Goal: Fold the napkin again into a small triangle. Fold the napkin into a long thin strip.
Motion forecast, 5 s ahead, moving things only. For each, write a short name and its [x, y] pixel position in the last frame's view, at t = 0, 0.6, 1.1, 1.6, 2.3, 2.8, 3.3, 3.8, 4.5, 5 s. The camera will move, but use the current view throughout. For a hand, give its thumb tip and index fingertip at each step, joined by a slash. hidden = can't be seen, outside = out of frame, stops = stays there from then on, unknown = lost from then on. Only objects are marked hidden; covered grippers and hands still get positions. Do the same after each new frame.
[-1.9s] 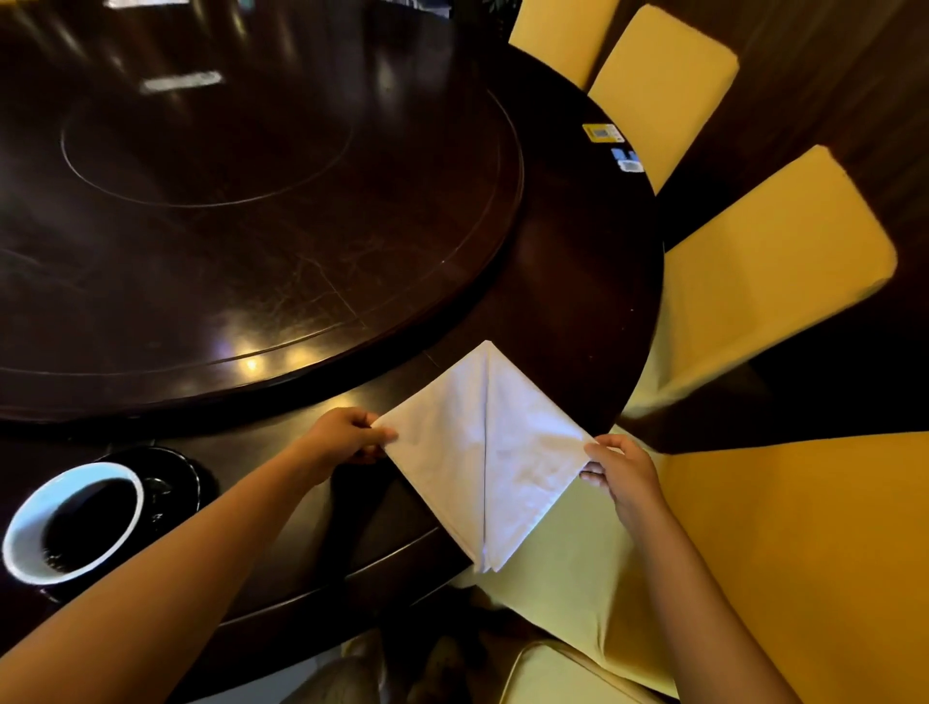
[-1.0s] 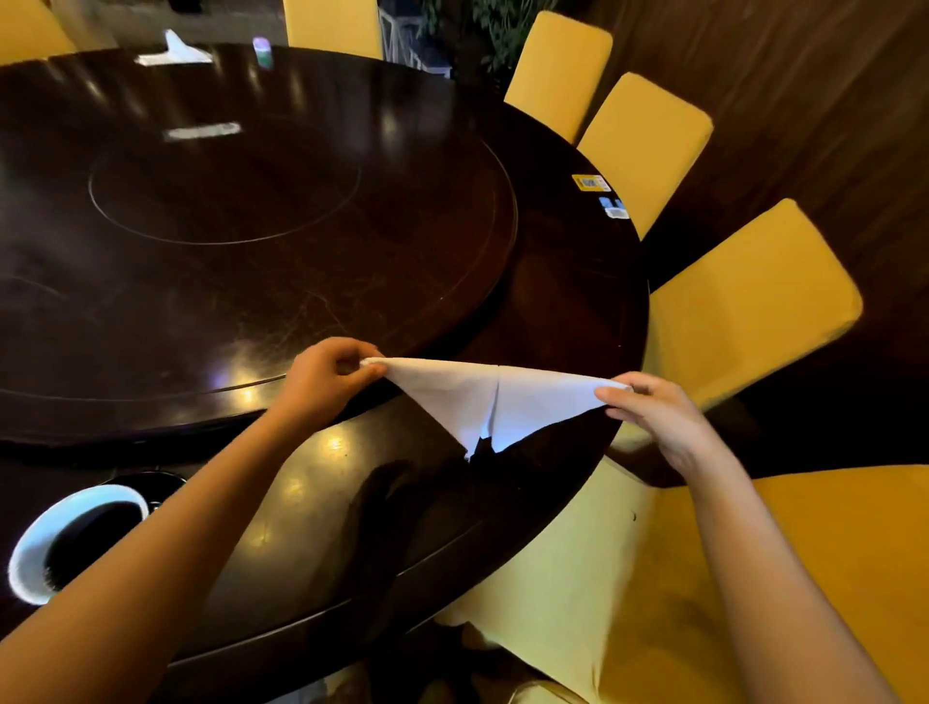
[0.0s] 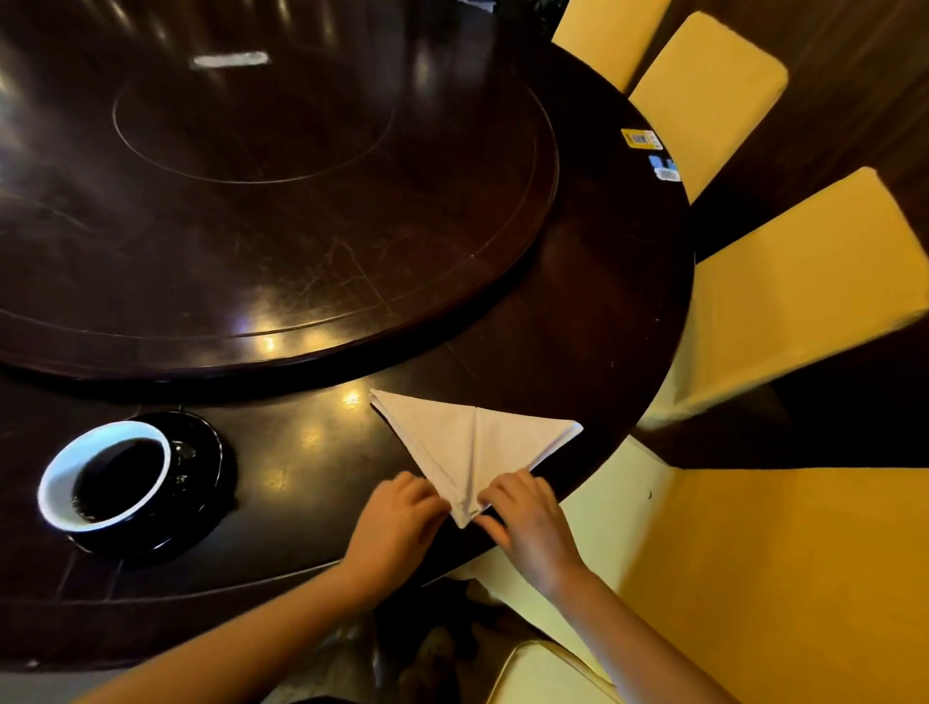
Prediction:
white cloth napkin: [470, 447] [471, 445] [470, 446] [469, 448] [470, 448] [464, 447] [472, 452] [486, 471] [455, 431] [448, 445]
left hand: [439, 532]/[449, 513] [459, 518]/[452, 510] [457, 520]/[449, 512] [449, 523]/[440, 509] [463, 527]/[462, 511] [466, 543]/[465, 523] [458, 555]/[465, 527] [452, 553]/[454, 536] [433, 495]/[430, 487] [439, 508]/[427, 523]
right hand: [477, 522]/[481, 506] [475, 530]/[472, 509] [465, 514]/[468, 512] [463, 523]/[464, 518] [472, 515]/[470, 514] [472, 446]/[482, 409] [556, 433]/[555, 422] [564, 524]/[557, 499] [443, 363]/[444, 371] [423, 380]/[425, 371]

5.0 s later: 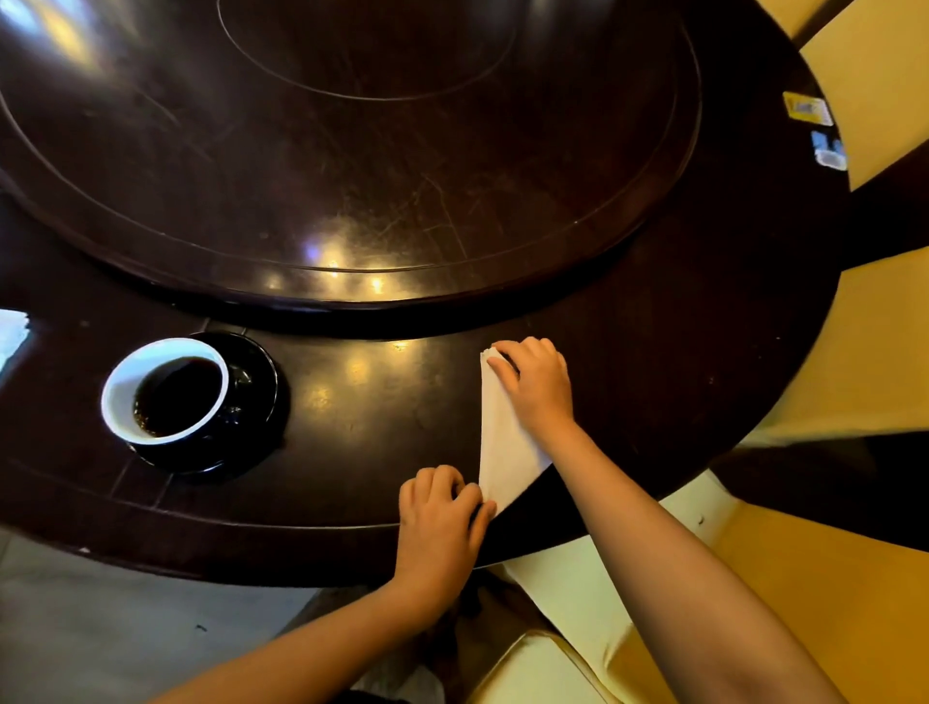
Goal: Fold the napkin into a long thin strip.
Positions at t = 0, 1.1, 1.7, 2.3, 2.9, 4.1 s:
white cloth napkin: [509, 433] [507, 445] [507, 442] [520, 436] [515, 404] [550, 449]
left hand: [489, 499]/[472, 510] [482, 503]/[467, 504] [485, 505]/[470, 505] [493, 495]/[477, 474] [490, 421]/[498, 397] [508, 434]/[501, 460]
right hand: [495, 354]/[497, 344] [471, 364]/[490, 326] [484, 364]/[504, 327] [521, 408]/[531, 399] [565, 338]/[530, 353] [546, 386]/[530, 369]

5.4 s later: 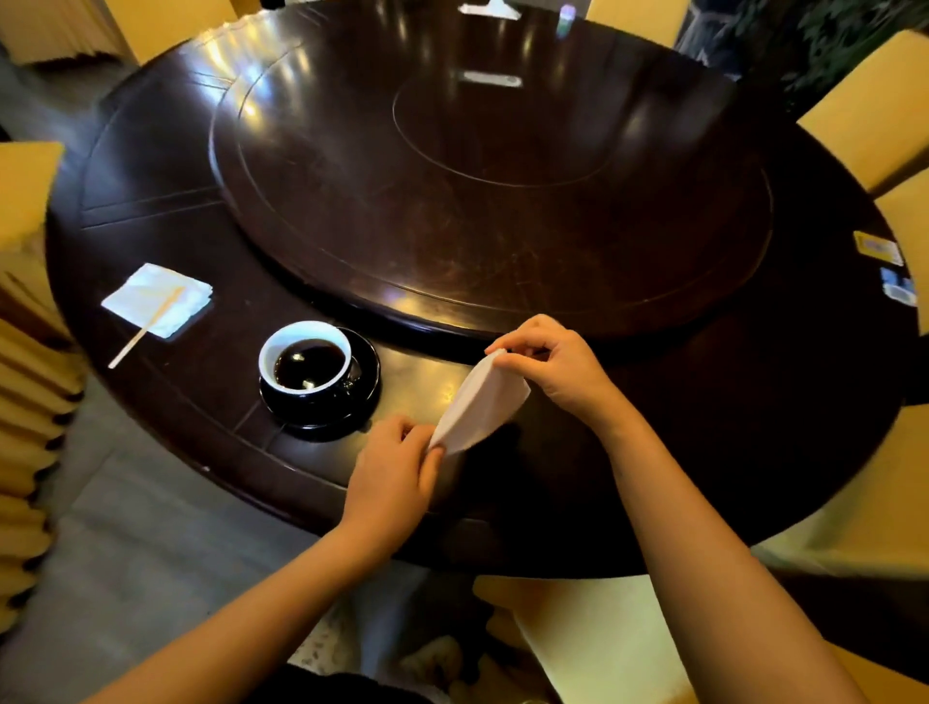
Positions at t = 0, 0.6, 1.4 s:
white cloth napkin: [482, 404] [418, 391] [409, 407]
left hand: [441, 448]/[431, 449] [389, 469]/[386, 456] [382, 481]/[373, 476]
right hand: [496, 356]/[486, 350] [431, 383]/[424, 371] [451, 395]/[430, 382]

